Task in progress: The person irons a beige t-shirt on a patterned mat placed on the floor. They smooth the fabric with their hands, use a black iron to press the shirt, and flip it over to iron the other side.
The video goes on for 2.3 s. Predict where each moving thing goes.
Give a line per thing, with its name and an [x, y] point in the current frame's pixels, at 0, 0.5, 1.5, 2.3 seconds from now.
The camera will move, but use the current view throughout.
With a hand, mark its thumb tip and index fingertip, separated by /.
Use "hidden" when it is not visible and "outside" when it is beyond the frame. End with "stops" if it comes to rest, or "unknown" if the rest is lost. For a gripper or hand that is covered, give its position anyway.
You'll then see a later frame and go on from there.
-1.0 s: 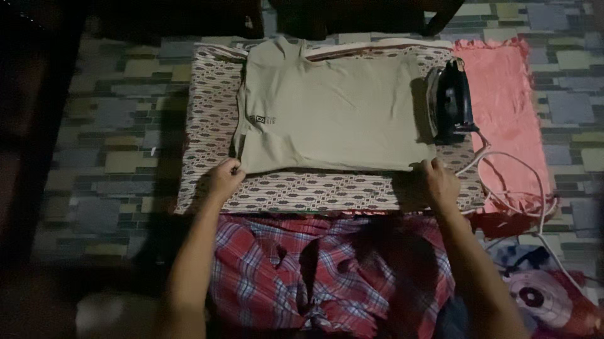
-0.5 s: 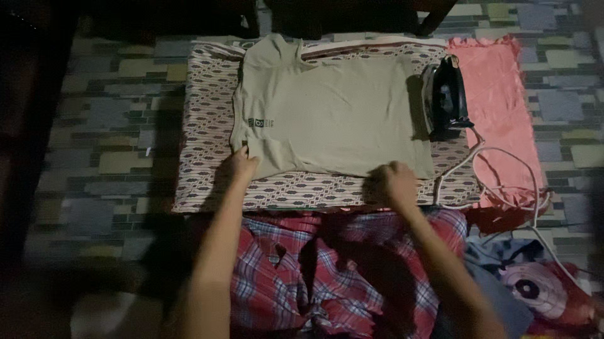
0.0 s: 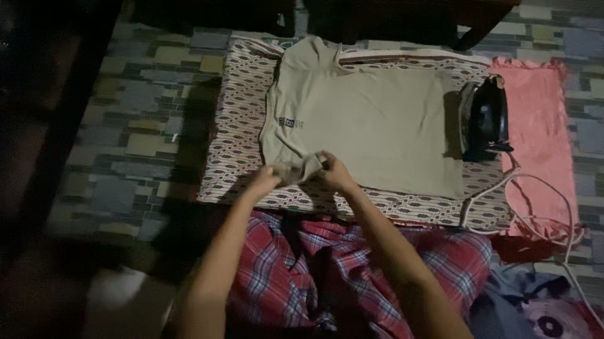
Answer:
left hand: [279, 178]/[286, 171] [264, 144]/[259, 147] [263, 162]/[253, 150] [297, 166]/[294, 155]
right hand: [316, 173]/[319, 157] [311, 179]/[308, 159] [315, 200]/[308, 186] [331, 188]/[333, 167]

